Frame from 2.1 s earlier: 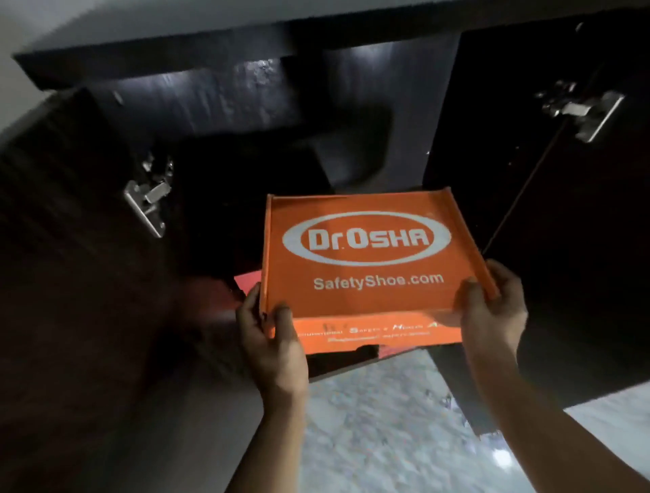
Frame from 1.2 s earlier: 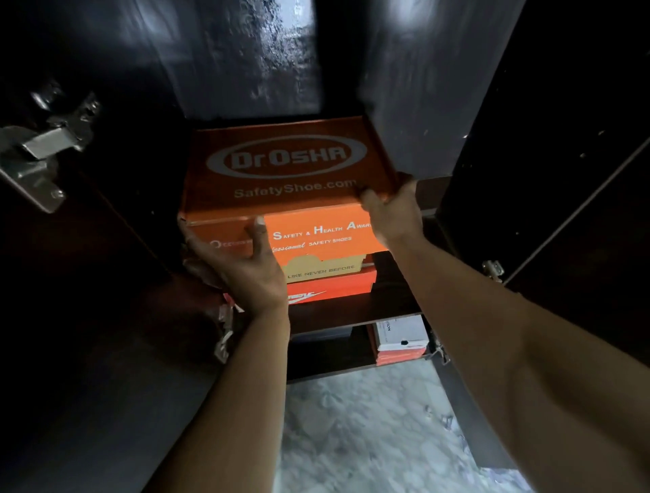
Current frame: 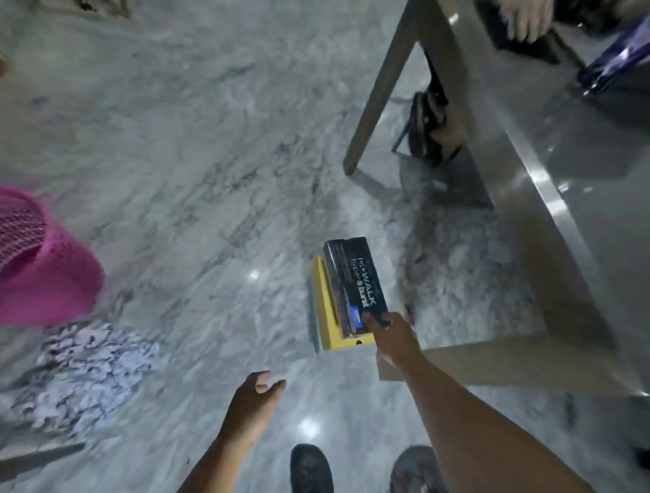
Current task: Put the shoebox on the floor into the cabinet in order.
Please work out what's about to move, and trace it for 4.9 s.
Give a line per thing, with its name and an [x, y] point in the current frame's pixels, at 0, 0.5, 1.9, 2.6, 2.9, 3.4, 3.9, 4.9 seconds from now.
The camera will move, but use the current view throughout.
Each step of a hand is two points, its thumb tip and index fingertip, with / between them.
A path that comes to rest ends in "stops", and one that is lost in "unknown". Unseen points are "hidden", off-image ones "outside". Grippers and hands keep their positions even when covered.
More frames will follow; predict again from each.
black Skechers shoebox: [355, 285] [356, 284] outside outside outside stops
yellow Lace Lynelle shoebox: [331, 310] [331, 310] [331, 310] [331, 310] [331, 310] [331, 310] [331, 310] [280, 349]
left hand: [286, 385]/[272, 378] [352, 313]/[351, 301] unknown
right hand: [363, 315]/[378, 320] [369, 309]/[372, 296] outside unknown

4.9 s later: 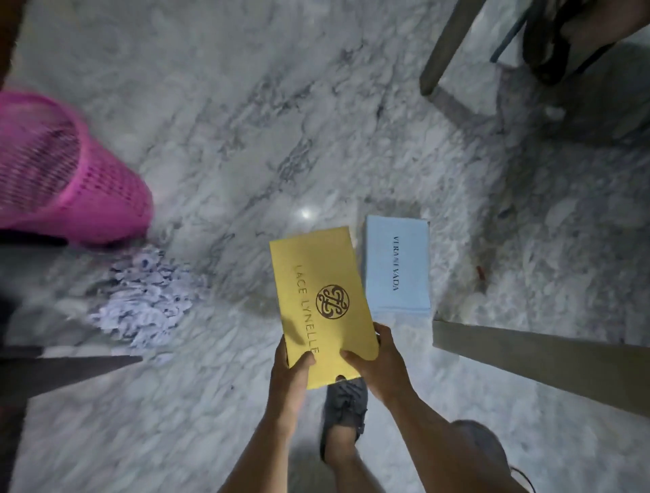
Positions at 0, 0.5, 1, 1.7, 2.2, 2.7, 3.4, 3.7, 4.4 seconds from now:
yellow Lace Lynelle shoebox: [323, 305] outside hidden hidden hidden hidden hidden hidden hidden
light blue Veranevada shoebox: [397, 264] [397, 264] [397, 264] [397, 264] [397, 264] [397, 264] [384, 268] [344, 288] hidden
left hand: [314, 360]/[307, 335] outside unknown
right hand: [342, 355]/[365, 328] outside unknown

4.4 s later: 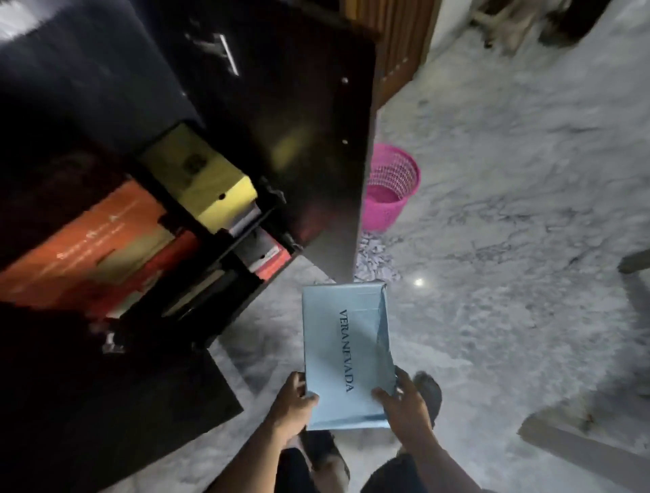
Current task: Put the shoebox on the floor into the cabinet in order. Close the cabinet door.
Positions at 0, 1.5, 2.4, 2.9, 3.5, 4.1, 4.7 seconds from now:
light blue Veranevada shoebox: [347, 354] [151, 150] stops
dark brown cabinet door: [102, 407] [102, 407] outside outside [16, 328] [40, 279] [40, 279]
dark brown cabinet door: [289, 132] [289, 132] [289, 132] [289, 132] [289, 132] [289, 132] [277, 177]
left hand: [318, 400]/[314, 385] [152, 209]/[155, 211] outside outside outside outside outside
right hand: [376, 399]/[383, 373] [205, 158]/[232, 146] outside outside outside/[33, 235] [20, 175]/[39, 127] [280, 4]/[344, 43]

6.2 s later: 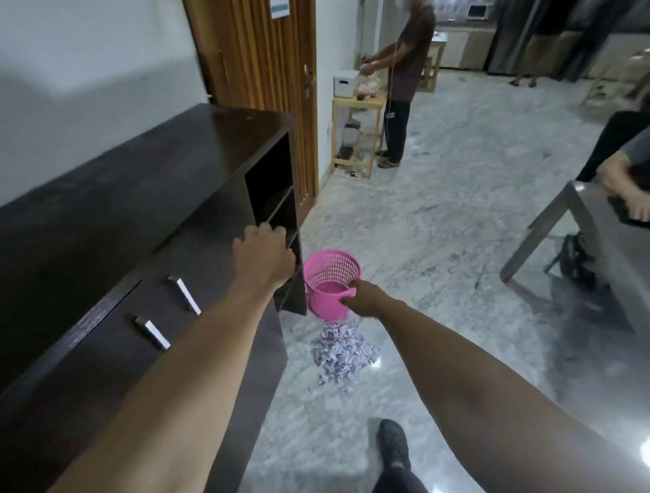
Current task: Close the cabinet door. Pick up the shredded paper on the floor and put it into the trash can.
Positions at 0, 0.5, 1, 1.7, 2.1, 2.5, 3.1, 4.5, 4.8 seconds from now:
shredded white paper: [343, 352] [343, 352] [347, 346] [349, 348] [350, 345] [349, 297] [338, 286] [348, 359] [351, 350]
left hand: [289, 250]/[279, 238] [357, 333]/[349, 325] [340, 356]/[340, 341] [342, 346]/[343, 342] [345, 342]/[342, 340] [339, 293]/[340, 291] [333, 274]/[332, 269] [344, 355]/[343, 348] [346, 347]/[344, 345]
right hand: [341, 301]/[349, 287] [392, 320]/[397, 317] [346, 359]/[351, 345] [358, 346]/[365, 346] [361, 339]/[365, 346] [360, 287]/[358, 296] [339, 269]/[342, 270] [359, 355]/[358, 350] [367, 340]/[368, 345]

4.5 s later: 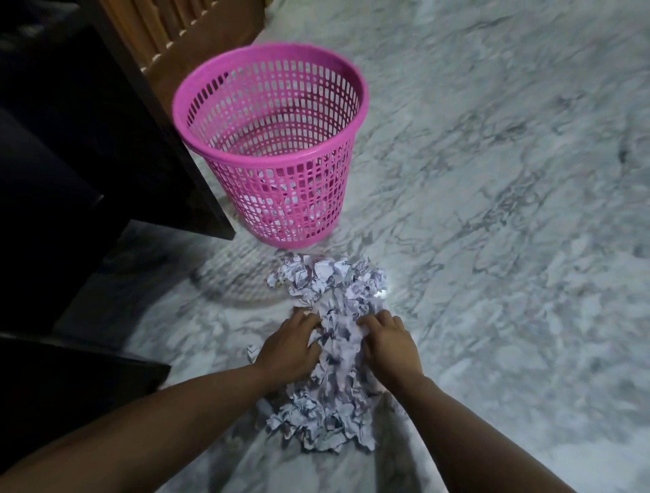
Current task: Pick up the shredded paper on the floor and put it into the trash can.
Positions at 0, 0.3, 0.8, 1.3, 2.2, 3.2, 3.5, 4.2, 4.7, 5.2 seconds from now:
shredded white paper: [335, 346] [342, 330] [331, 219] [289, 83] [325, 349] [340, 284] [303, 85] [340, 320] [340, 320] [330, 323]
left hand: [321, 341]/[320, 321] [325, 324]/[320, 318] [295, 222]/[301, 233] [270, 62]/[247, 43] [298, 424]/[290, 352] [302, 282]/[297, 296] [228, 71]/[246, 82] [310, 187]/[313, 165] [257, 483]/[230, 397] [323, 399]/[305, 343]
right hand: [364, 337]/[360, 321] [387, 301]/[390, 315] [377, 189]/[377, 209] [304, 56]/[296, 60] [335, 418]/[334, 366] [380, 247]/[376, 263] [377, 65]/[371, 85] [371, 148]/[362, 139] [359, 444]/[398, 360] [320, 397]/[335, 332]

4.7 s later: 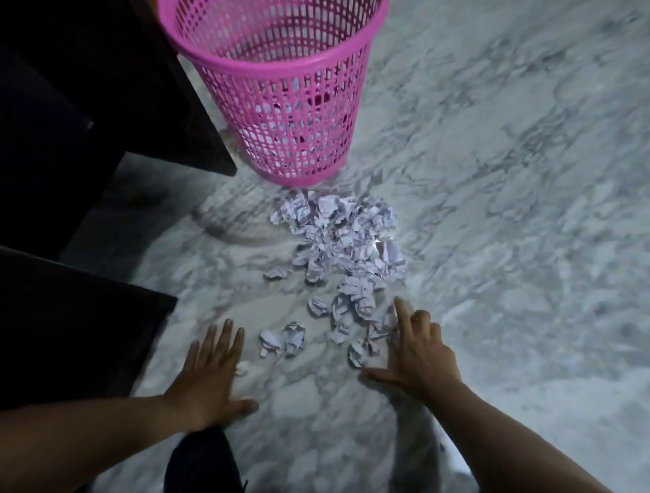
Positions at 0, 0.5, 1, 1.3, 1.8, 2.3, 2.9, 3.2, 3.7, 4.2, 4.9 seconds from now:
shredded white paper: [343, 259] [335, 259] [347, 262] [352, 247] outside [340, 235] [340, 235] [339, 226] [337, 249] [351, 249] outside
left hand: [263, 400]/[235, 327] [326, 331]/[310, 279] [332, 292]/[332, 285] [328, 254]/[325, 251] outside [310, 191]/[315, 160] [297, 350]/[294, 353] [311, 358]/[321, 321] [322, 277]/[330, 257] [340, 278]/[340, 272] outside
right hand: [360, 370]/[401, 297] [323, 329]/[340, 269] [363, 304]/[356, 282] [372, 249]/[364, 236] outside [385, 91]/[378, 82] [355, 320]/[353, 308] [352, 280]/[363, 250] [359, 308]/[357, 300] [365, 262]/[362, 252] outside

